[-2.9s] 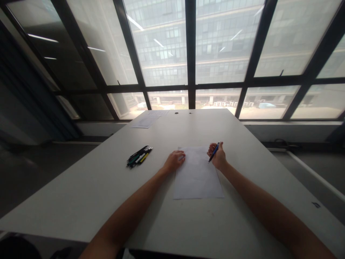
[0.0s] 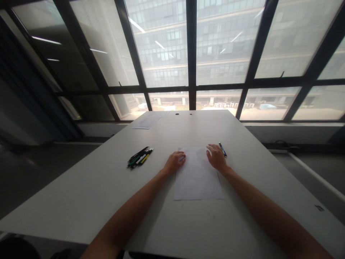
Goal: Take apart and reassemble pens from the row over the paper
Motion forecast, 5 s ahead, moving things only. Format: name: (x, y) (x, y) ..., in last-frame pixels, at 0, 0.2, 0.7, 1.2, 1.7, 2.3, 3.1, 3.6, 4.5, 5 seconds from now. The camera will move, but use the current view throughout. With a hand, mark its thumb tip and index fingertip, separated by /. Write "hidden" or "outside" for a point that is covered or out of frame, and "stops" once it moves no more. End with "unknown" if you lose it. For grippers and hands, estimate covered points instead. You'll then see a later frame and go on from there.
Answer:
clear pen with black grip: hidden hidden hidden hidden hidden hidden (177, 148) (193, 150) stops
left hand: (185, 159)/(186, 157) (184, 159)/(186, 158) (182, 157)/(184, 154) (156, 150)/(155, 148) (151, 153)/(149, 152) (150, 153)/(149, 153) (170, 142)/(170, 143) (183, 149)/(183, 148) (185, 151)/(184, 150) (184, 152)/(184, 150)
right hand: (208, 151)/(206, 148) (202, 158)/(198, 156) (202, 159)/(197, 156) (202, 159)/(198, 158) (203, 159)/(199, 158) (203, 159)/(199, 159) (201, 156)/(198, 154) (205, 151)/(205, 151) stops

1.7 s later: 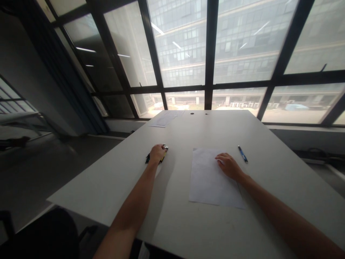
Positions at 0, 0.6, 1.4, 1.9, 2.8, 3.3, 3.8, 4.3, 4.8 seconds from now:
clear pen with black grip: hidden hidden (193, 148) (209, 151) stops
left hand: (166, 150)/(164, 149) (165, 150)/(165, 150) (186, 141)/(186, 142) (199, 149)/(198, 148) stops
right hand: (219, 161)/(214, 160) (219, 161)/(214, 160) (217, 158)/(214, 155) (222, 153)/(222, 153) stops

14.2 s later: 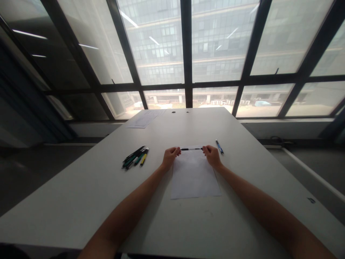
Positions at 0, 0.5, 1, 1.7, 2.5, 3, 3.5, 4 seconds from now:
left hand: (180, 148)/(181, 153) (180, 147)/(181, 154) (180, 147)/(181, 154) (180, 148)/(181, 154) (183, 152)/(182, 150) stops

